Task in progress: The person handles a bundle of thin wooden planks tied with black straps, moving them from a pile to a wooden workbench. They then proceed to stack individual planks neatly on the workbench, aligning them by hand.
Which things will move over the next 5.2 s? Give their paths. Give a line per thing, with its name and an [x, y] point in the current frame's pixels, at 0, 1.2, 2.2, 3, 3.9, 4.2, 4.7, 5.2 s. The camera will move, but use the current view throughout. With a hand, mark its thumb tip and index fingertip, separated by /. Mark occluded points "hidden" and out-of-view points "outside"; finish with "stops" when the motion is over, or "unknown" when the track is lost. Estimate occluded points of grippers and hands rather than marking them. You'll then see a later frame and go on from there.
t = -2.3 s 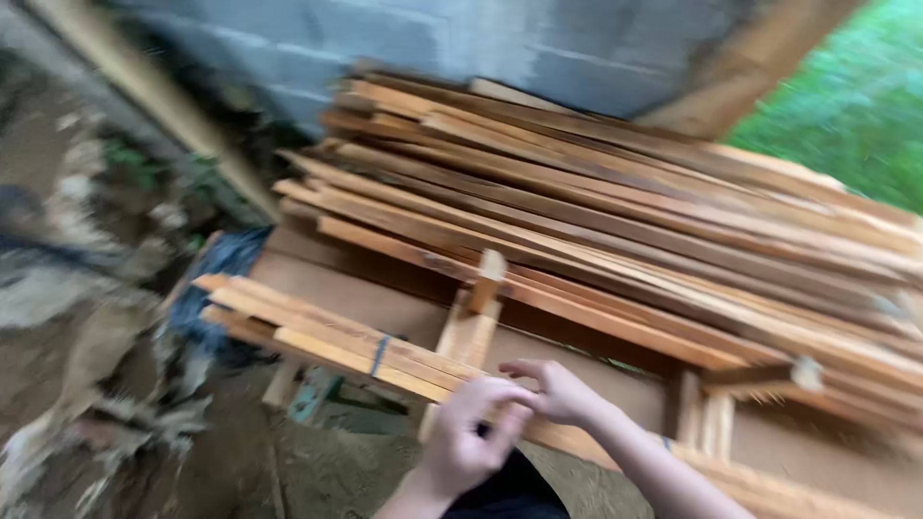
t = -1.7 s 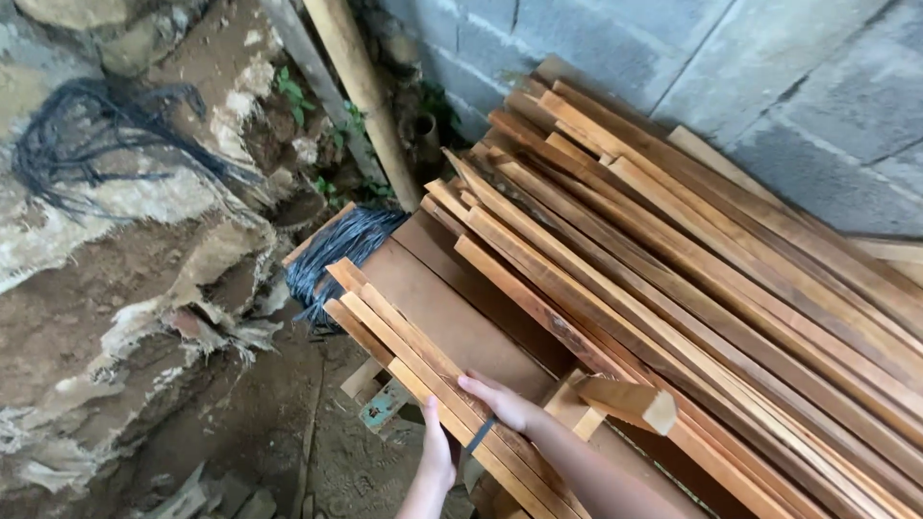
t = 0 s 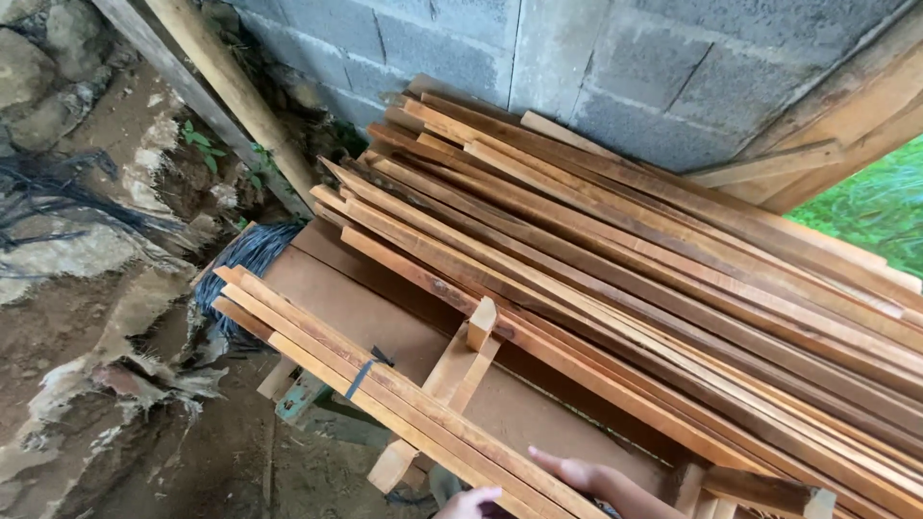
bundle of wooden planks tied with black straps: [512, 483] [587, 496] [613, 515] [617, 514] [623, 507] [626, 499] [578, 478] [560, 477]
left hand: [497, 488]/[516, 483] [499, 460]/[506, 461] outside/[680, 503] outside/[632, 498] outside/[664, 490] outside/[607, 468] [558, 508]/[587, 481] outside/[557, 480]
right hand: [530, 449]/[532, 477] [539, 439]/[568, 442] outside outside outside [628, 508]/[615, 507] [557, 413]/[568, 441] [474, 410]/[483, 386]

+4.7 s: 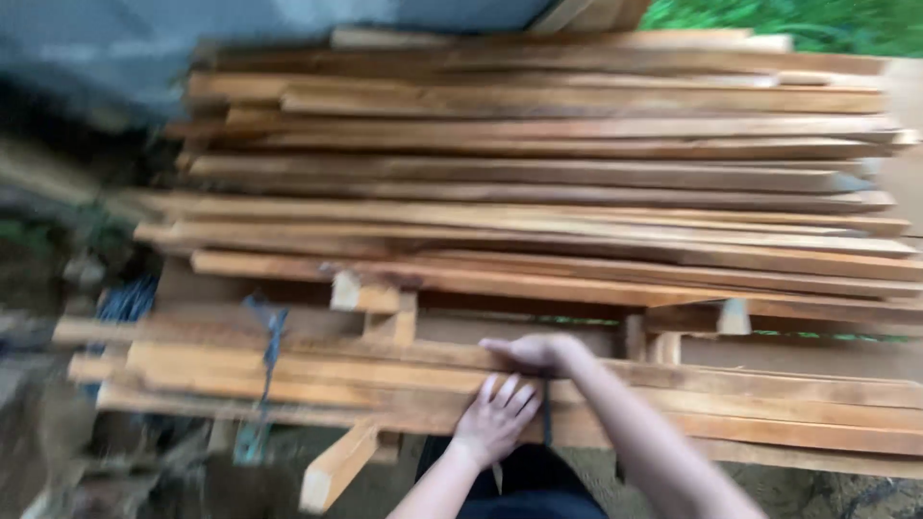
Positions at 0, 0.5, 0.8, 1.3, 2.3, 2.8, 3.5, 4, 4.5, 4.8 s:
bundle of wooden planks tied with black straps: [519, 396] [501, 417] [451, 401] [374, 398] [514, 402] [519, 408] [522, 406] [598, 424] outside outside
left hand: [521, 424]/[535, 390] [481, 471]/[478, 427] [224, 408]/[175, 435] [260, 402]/[275, 401] [386, 482]/[401, 483] [411, 404]/[409, 412] [393, 421]/[411, 405] [426, 435]/[444, 410] outside/[596, 463] outside
right hand: [484, 344]/[513, 358] [398, 387]/[398, 359] [284, 372]/[310, 332] [272, 363]/[309, 355] [509, 358]/[517, 333] [555, 395]/[564, 358] [557, 397]/[567, 359] [657, 422]/[664, 380] outside outside

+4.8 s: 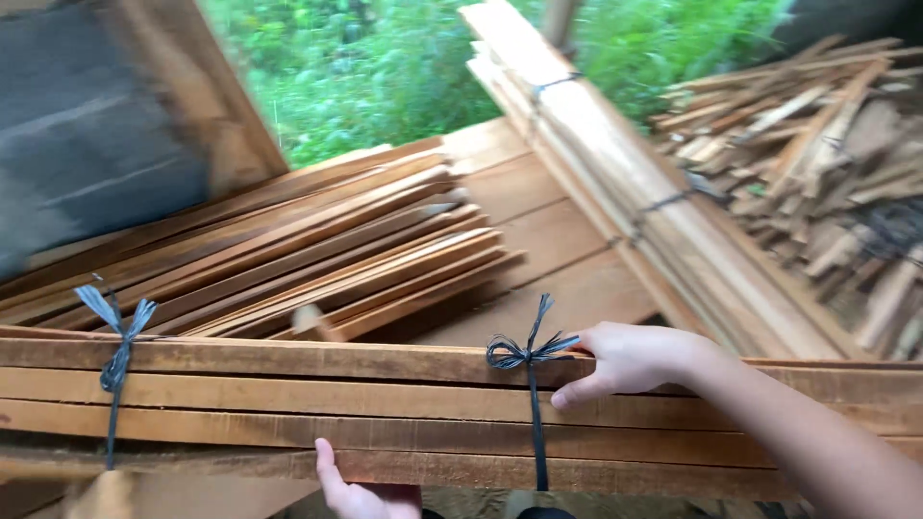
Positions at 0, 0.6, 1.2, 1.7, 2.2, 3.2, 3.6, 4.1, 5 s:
bundle of wooden planks tied with black straps: [512, 418] [679, 361] [695, 207] [664, 154] [642, 153] [641, 153] [637, 158] [650, 150] [649, 143]
left hand: [317, 444]/[351, 420] [532, 307]/[543, 302] [600, 138]/[604, 150] [590, 94]/[596, 105] [581, 121]/[567, 139] [635, 188]/[637, 193] [631, 192]/[634, 203] [643, 187]/[627, 190] [645, 190]/[623, 193]
right hand: [561, 409]/[550, 366] [737, 366]/[729, 351] [742, 212]/[747, 225] [707, 153]/[705, 188] [689, 157]/[692, 172] [702, 169]/[681, 197] [696, 179]/[687, 202] [713, 176]/[699, 167] [719, 196]/[716, 192]

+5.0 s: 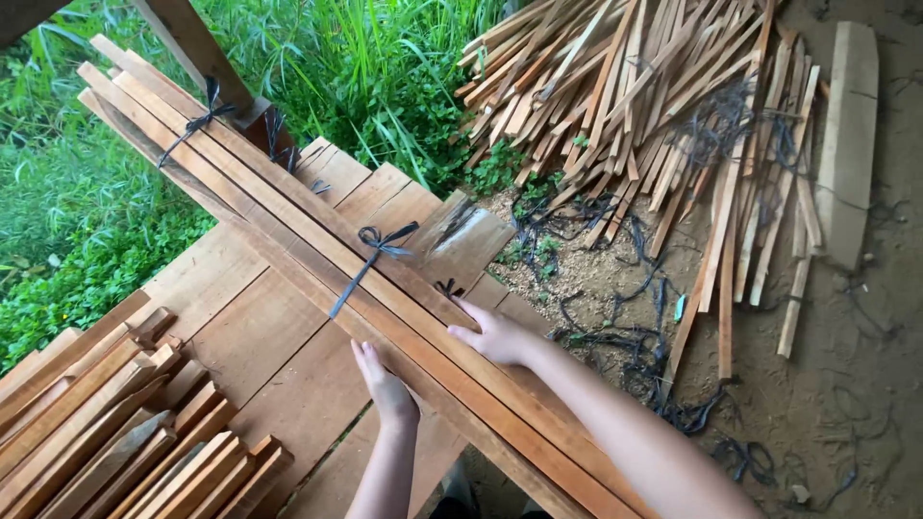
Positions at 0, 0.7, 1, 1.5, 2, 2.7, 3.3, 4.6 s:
bundle of wooden planks tied with black straps: [350, 274] [376, 278] [375, 287] [371, 280] [373, 285] [385, 295] [415, 319] [489, 380]
left hand: [366, 345]/[358, 333] [497, 431]/[460, 414] [498, 434]/[460, 417] [499, 433]/[459, 415] [497, 436]/[462, 419] [499, 446]/[466, 428] [525, 471]/[490, 450] outside/[560, 510]
right hand: [449, 330]/[460, 298] [562, 409]/[551, 368] [562, 413]/[552, 372] [566, 422]/[560, 370] [566, 426]/[558, 373] [568, 429]/[552, 386] [599, 455]/[579, 402] outside/[653, 458]

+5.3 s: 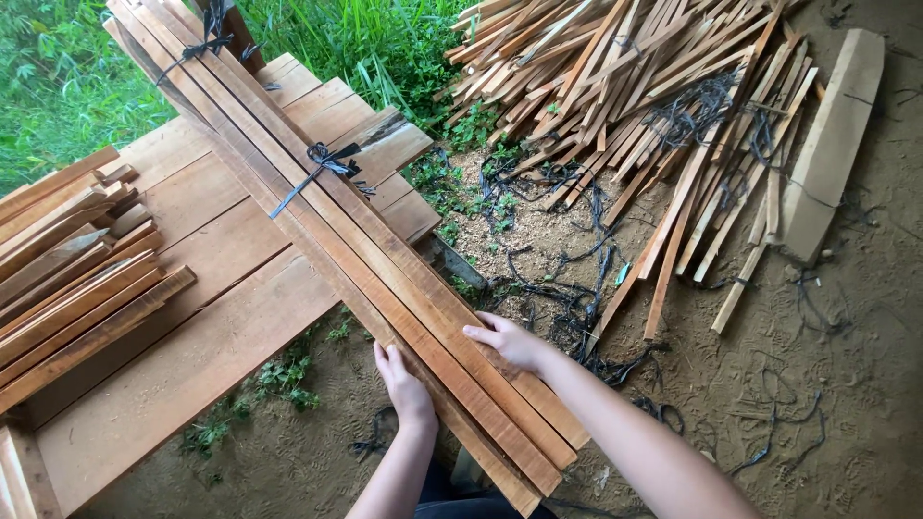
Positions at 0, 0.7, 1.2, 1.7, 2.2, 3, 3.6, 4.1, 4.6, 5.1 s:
bundle of wooden planks tied with black straps: [300, 192] [306, 195] [338, 221] [383, 272] [380, 279] [387, 283] [405, 286] [358, 248] [359, 215] [106, 55]
left hand: [389, 350]/[379, 338] [348, 339]/[368, 335] [246, 206]/[266, 211] [214, 153]/[229, 157] [204, 130]/[216, 130] [207, 148]/[239, 150] [229, 167]/[265, 169] [272, 181]/[253, 149] [289, 212]/[276, 180] [158, 304]/[121, 277]
right hand: [464, 331]/[465, 317] [462, 319]/[473, 302] [330, 192]/[357, 171] [254, 129]/[282, 113] [238, 119]/[270, 101] [257, 97]/[287, 115] [298, 129]/[302, 156] [283, 173]/[313, 139] [285, 240]/[328, 179] [226, 274]/[243, 216]

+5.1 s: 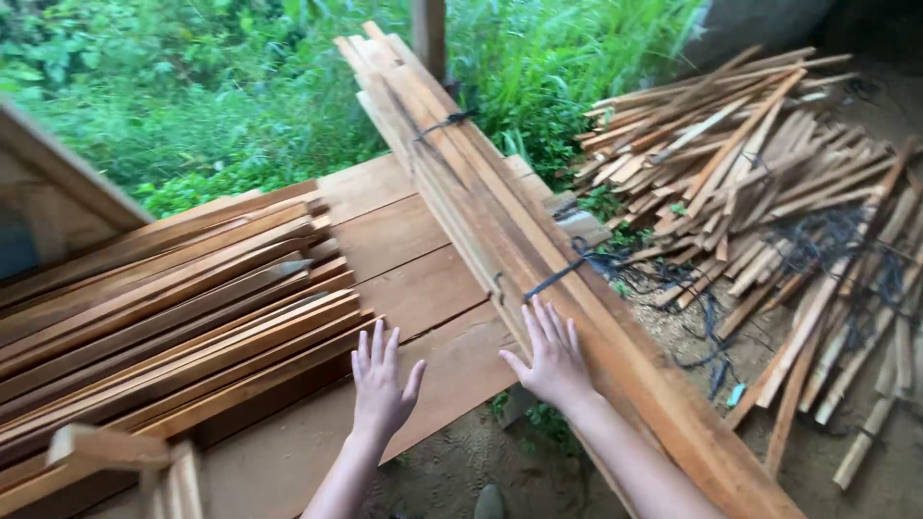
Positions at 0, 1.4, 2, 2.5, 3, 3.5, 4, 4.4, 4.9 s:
long thin brown wooden plank: hidden [27, 292] [27, 292] [27, 292] [27, 292] [27, 292] [18, 295] [2, 371] [7, 389]
left hand: [423, 365]/[394, 330] outside outside outside outside outside outside outside outside
right hand: [503, 353]/[530, 299] [25, 485]/[50, 417] outside outside [3, 385]/[36, 347] [74, 294]/[83, 264] [74, 280]/[74, 269] [69, 333]/[58, 315] [35, 308]/[63, 274]

